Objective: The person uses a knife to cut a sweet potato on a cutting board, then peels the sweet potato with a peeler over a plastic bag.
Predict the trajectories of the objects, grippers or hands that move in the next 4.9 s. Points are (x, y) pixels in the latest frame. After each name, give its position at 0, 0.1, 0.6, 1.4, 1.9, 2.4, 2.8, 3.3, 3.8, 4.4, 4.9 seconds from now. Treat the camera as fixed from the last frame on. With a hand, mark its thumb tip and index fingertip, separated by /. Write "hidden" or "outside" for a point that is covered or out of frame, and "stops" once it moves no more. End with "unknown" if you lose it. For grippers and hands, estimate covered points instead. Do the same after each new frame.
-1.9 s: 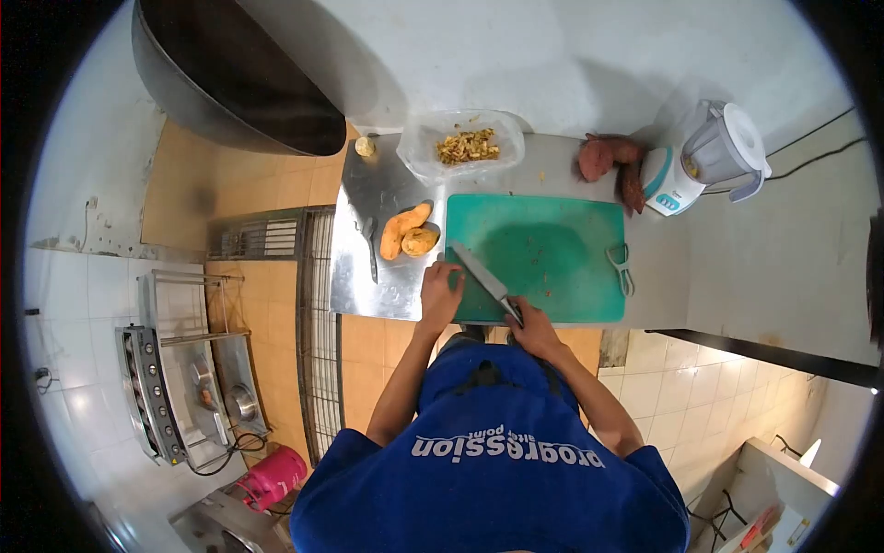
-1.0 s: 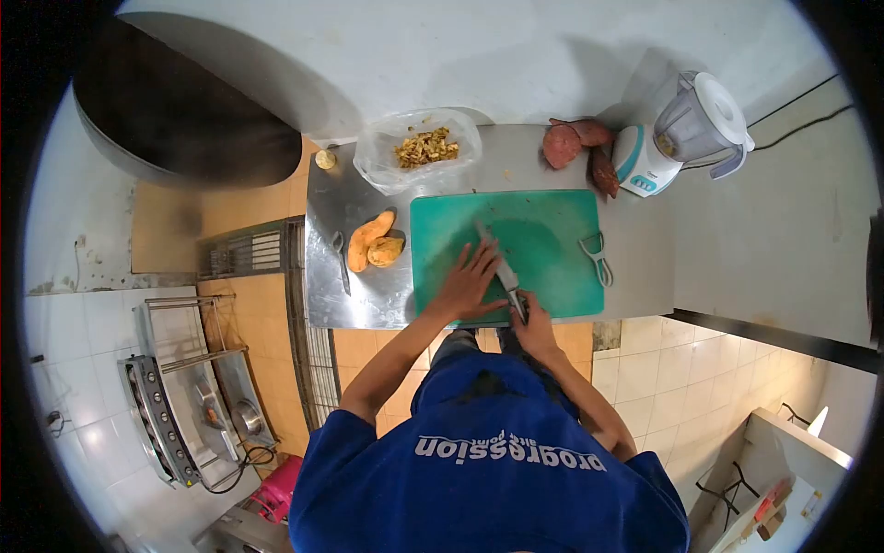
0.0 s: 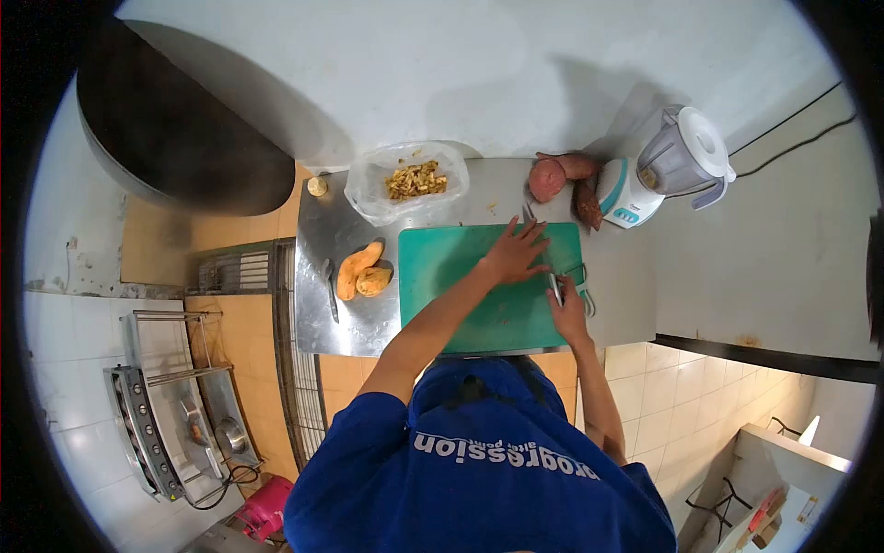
large kitchen knife: (546, 260) (539, 260) (507, 262) (509, 231) (509, 271) (511, 262) (533, 255) (502, 318) (543, 295) (510, 263) (523, 303)
left hand: (545, 267)/(547, 235) (538, 270)/(540, 241) (498, 279)/(496, 245) (497, 253)/(481, 220) (504, 304)/(484, 270) (500, 286)/(486, 252) (512, 269)/(511, 227) (472, 333)/(493, 298) (517, 290)/(551, 265) (469, 272)/(492, 237) (456, 315)/(455, 278)
right hand: (549, 287)/(557, 276) (544, 289)/(552, 277) (528, 290)/(529, 269) (540, 241)/(530, 226) (549, 271)/(536, 260) (547, 266)/(536, 254) (558, 278)/(556, 263) (530, 349)/(530, 329) (543, 322)/(551, 307) (527, 290)/(527, 272) (535, 324)/(533, 306)

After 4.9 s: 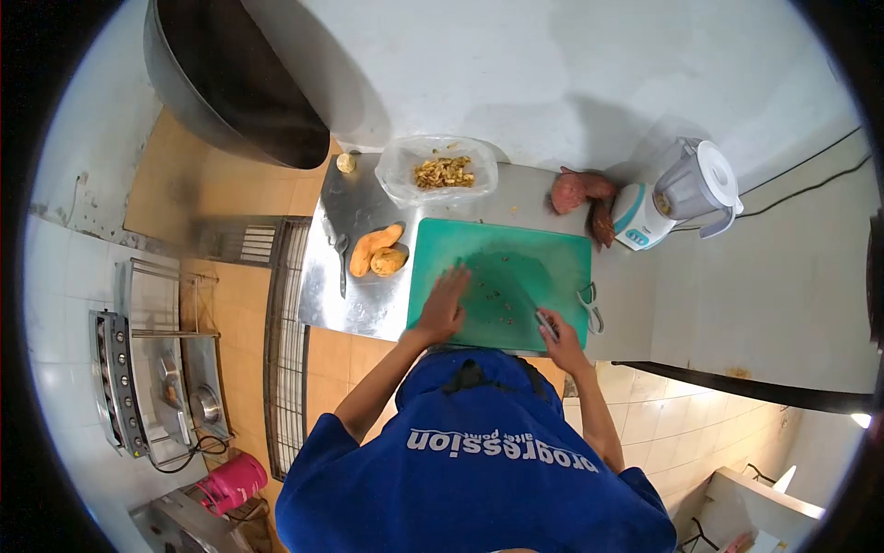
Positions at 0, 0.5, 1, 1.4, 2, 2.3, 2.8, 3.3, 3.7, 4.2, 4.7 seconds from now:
large kitchen knife: (532, 304) (597, 271) (623, 299) (619, 295) (614, 282) (615, 299) stops
small brown peel scraps: (499, 299) (499, 299) (499, 299) (499, 299) (499, 299) (505, 309) (500, 304) (509, 314) (504, 299) stops
left hand: (465, 307)/(471, 270) (521, 300)/(518, 265) (514, 291)/(514, 254) (478, 294)/(465, 257) (495, 298)/(481, 258) (494, 317)/(486, 279) (482, 319)/(474, 283) (462, 295)/(463, 267) (475, 298)/(483, 286) (479, 300)/(484, 285) (495, 297)/(497, 285)
right hand: (541, 325)/(542, 308) (597, 303)/(602, 287) (619, 331)/(628, 320) (618, 327)/(629, 319) (610, 307)/(623, 295) (519, 290)/(528, 264) (509, 323)/(512, 293) (507, 323)/(512, 294) (501, 303)/(501, 278) (500, 304)/(507, 276) (510, 299)/(509, 285)

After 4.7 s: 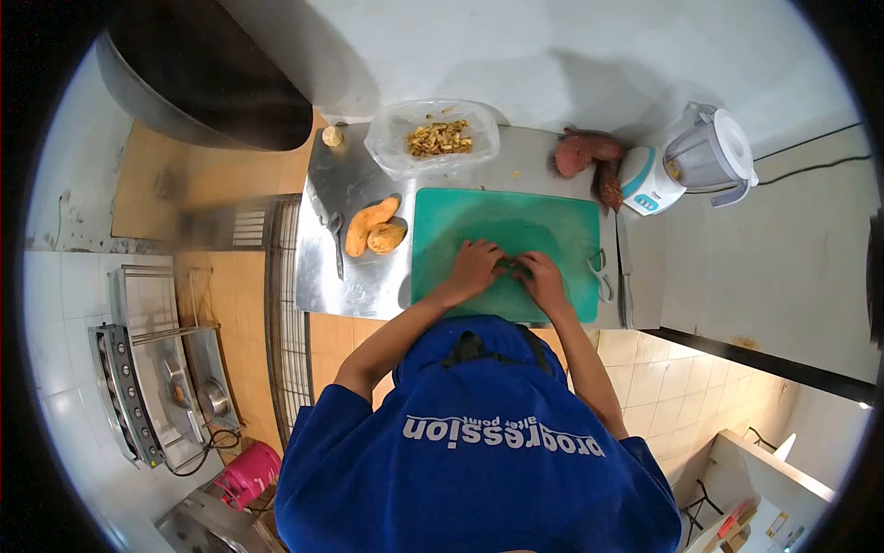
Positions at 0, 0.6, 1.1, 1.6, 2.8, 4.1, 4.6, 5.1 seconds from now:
pale Y-shaped peeler: (601, 275) (601, 275) (601, 275) (601, 275) (601, 275) (592, 263) (593, 247) (562, 238)
round peeled sweet potato: (385, 238) (385, 238) (385, 238) (385, 238) (387, 238) (476, 217) (509, 217) (505, 215)
small brown peel scraps: (510, 270) (502, 263) (440, 142) hidden hidden hidden hidden hidden
left hand: (502, 268)/(503, 255) (498, 264)/(495, 257) (433, 135)/(439, 127) (450, 192)/(449, 190) (386, 244)/(385, 218) (454, 201)/(482, 194) (485, 204)/(511, 199) (499, 196)/(510, 192)
right hand: (518, 270)/(517, 256) (511, 259)/(506, 256) (457, 130)/(451, 123) (480, 203)/(488, 201) (465, 267)/(454, 256) (586, 268)/(604, 246) (591, 251)/(605, 224) (562, 254)/(569, 211)

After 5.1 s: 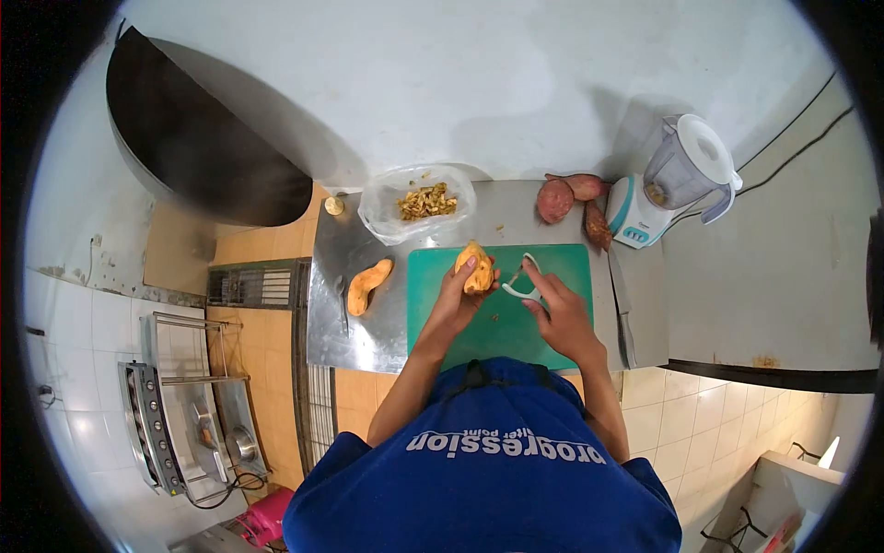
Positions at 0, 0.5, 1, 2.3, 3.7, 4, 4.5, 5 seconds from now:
pale Y-shaped peeler: (529, 286) (543, 304) (520, 298) (484, 302) (482, 313) (486, 286) (472, 285) (480, 290)
round peeled sweet potato: (475, 270) (450, 284) (449, 287) (443, 280) (423, 260) (434, 276) (410, 269) (408, 261)
left hand: (466, 253)/(481, 247) (440, 263)/(458, 258) (441, 262)/(454, 264) (448, 255)/(453, 249) (409, 229)/(421, 227) (433, 243)/(442, 242) (406, 239)/(416, 238) (400, 237)/(409, 231)
right hand: (529, 302)/(528, 258) (538, 303)/(542, 282) (526, 296)/(518, 273) (486, 315)/(481, 277) (488, 318)/(481, 282) (492, 292)/(486, 253) (481, 296)/(475, 260) (487, 301)/(481, 266)

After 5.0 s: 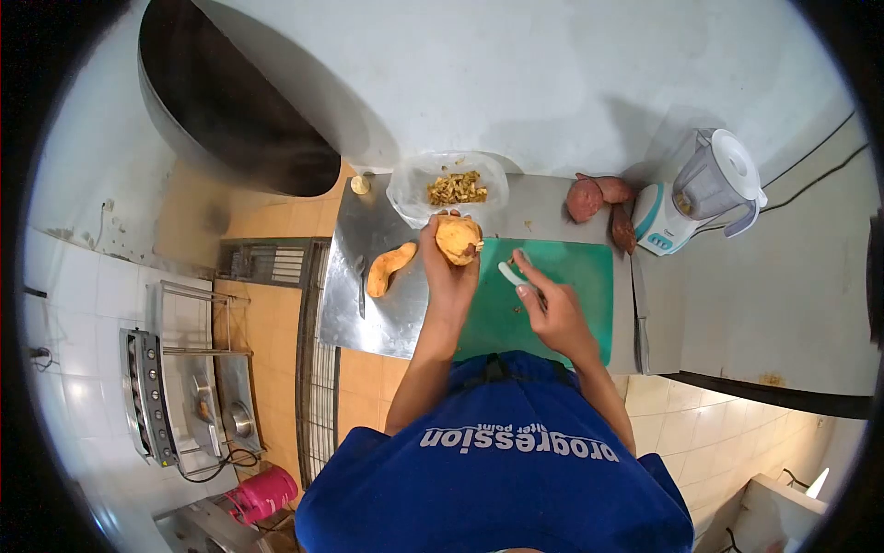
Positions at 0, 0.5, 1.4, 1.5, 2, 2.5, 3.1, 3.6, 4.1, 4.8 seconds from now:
round peeled sweet potato: (457, 238) (478, 254) (474, 251) (475, 253) (457, 246) (471, 257) (462, 248) (471, 255) (462, 245) (474, 254)
left hand: (436, 218)/(446, 212) (461, 227)/(468, 229) (447, 223)/(460, 221) (448, 224)/(461, 221) (427, 222)/(438, 219) (450, 224)/(457, 228) (435, 216)/(444, 220) (447, 221)/(454, 226) (436, 211)/(446, 214) (449, 221)/(461, 225)

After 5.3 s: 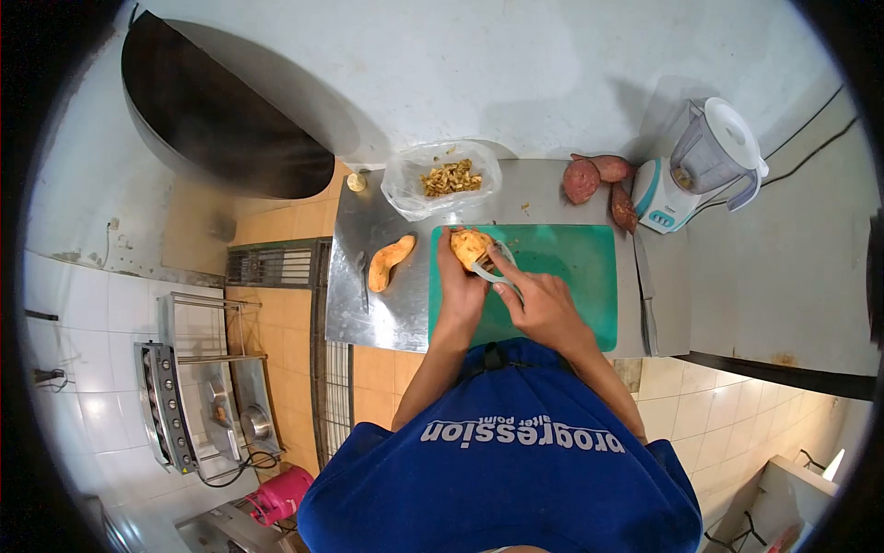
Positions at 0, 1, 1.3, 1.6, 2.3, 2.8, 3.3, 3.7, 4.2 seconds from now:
pale Y-shaped peeler: (499, 272) (504, 268) (503, 269) (505, 273) (501, 272) (509, 274) (507, 283) (517, 271) (510, 269)
round peeled sweet potato: (471, 247) (471, 241) (471, 242) (473, 243) (467, 243) (451, 232) (447, 227) (468, 240) (476, 241)
left hand: (445, 225)/(460, 227) (443, 216)/(458, 218) (445, 217)/(459, 221) (441, 217)/(455, 220) (441, 213)/(451, 219) (423, 206)/(435, 209) (420, 202)/(432, 202) (448, 207)/(466, 210) (463, 215)/(473, 209)
right hand: (501, 285)/(493, 246) (506, 278)/(500, 241) (506, 277)/(501, 242) (511, 284)/(503, 249) (504, 280)/(496, 248) (515, 283)/(506, 254) (514, 289)/(505, 259) (519, 278)/(513, 243) (514, 278)/(509, 240)

